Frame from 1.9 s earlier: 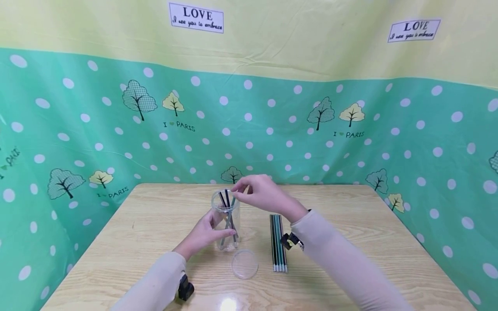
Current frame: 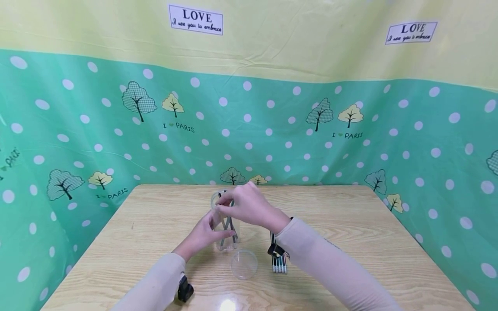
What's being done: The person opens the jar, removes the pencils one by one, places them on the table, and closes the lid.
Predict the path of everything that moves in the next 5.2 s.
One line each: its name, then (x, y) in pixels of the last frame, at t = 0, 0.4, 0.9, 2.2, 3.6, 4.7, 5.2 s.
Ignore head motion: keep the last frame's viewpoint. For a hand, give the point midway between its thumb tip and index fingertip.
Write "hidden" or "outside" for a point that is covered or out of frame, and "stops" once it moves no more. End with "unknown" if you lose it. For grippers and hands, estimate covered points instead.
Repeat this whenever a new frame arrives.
orange striped pencil: hidden (225, 220) (224, 212) (239, 183) (278, 207) (287, 244) (286, 244)
right hand: (212, 209) (213, 204) (218, 192) (247, 159) (277, 168) (281, 216) (279, 218)

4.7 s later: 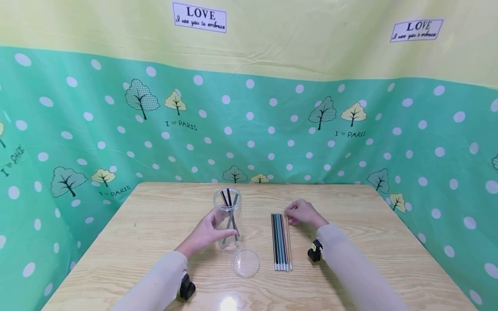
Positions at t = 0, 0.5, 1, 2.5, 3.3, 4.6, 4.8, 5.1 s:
teal striped pencil: (230, 219) (230, 219) (230, 219) (230, 219) (230, 220) (231, 218) (232, 213) (234, 205)
right hand: (283, 214) (281, 216) (280, 214) (245, 188) (230, 195) (233, 196) (234, 192) (238, 183)

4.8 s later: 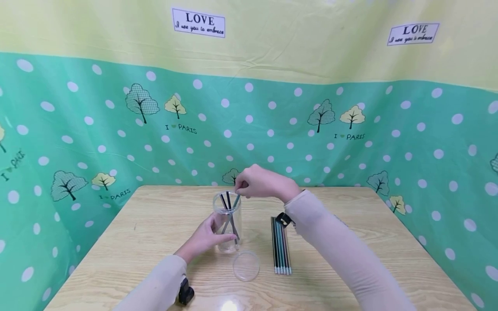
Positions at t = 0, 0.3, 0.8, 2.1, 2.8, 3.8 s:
teal striped pencil: (231, 216) (233, 208) (239, 192) (257, 166) (273, 173) (290, 206)
right hand: (234, 195) (237, 186) (242, 167) (269, 136) (279, 141) (286, 174)

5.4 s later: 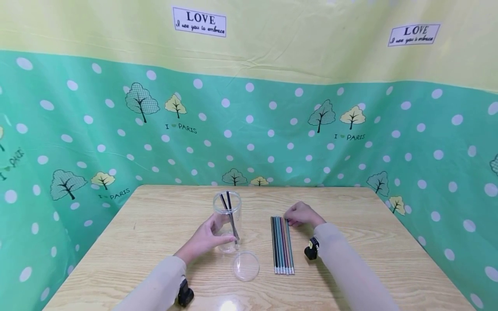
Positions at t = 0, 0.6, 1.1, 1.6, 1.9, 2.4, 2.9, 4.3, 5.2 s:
dark blue striped pencil: (232, 217) (232, 217) (232, 217) (232, 217) (232, 217) (232, 217) (232, 216) (234, 208) (242, 184)
right hand: (283, 219) (284, 217) (275, 201) (258, 191) (246, 190) (227, 193) (222, 195) (227, 181) (242, 154)

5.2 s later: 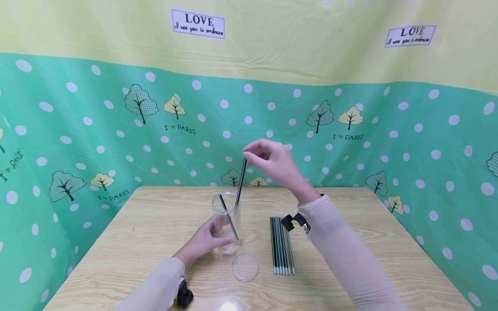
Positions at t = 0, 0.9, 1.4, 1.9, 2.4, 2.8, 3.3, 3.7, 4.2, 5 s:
dark blue striped pencil: (240, 184) (256, 173) (269, 185) (282, 196) (292, 217) (295, 235) (294, 246) (293, 247) (293, 247) (293, 251)
right hand: (241, 155) (263, 140) (272, 148) (282, 159) (286, 183) (287, 201) (286, 217) (284, 220) (284, 219) (279, 199)

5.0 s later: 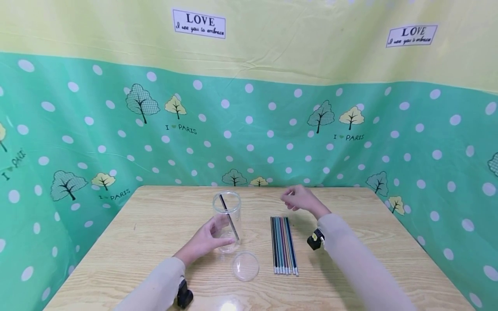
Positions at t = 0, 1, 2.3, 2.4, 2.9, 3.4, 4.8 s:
black striped pencil: (230, 218) (230, 218) (229, 218) (229, 218) (228, 217) (226, 211) (240, 180)
right hand: (280, 199) (241, 192) (215, 202) (215, 203) (215, 201) (219, 192) (245, 151)

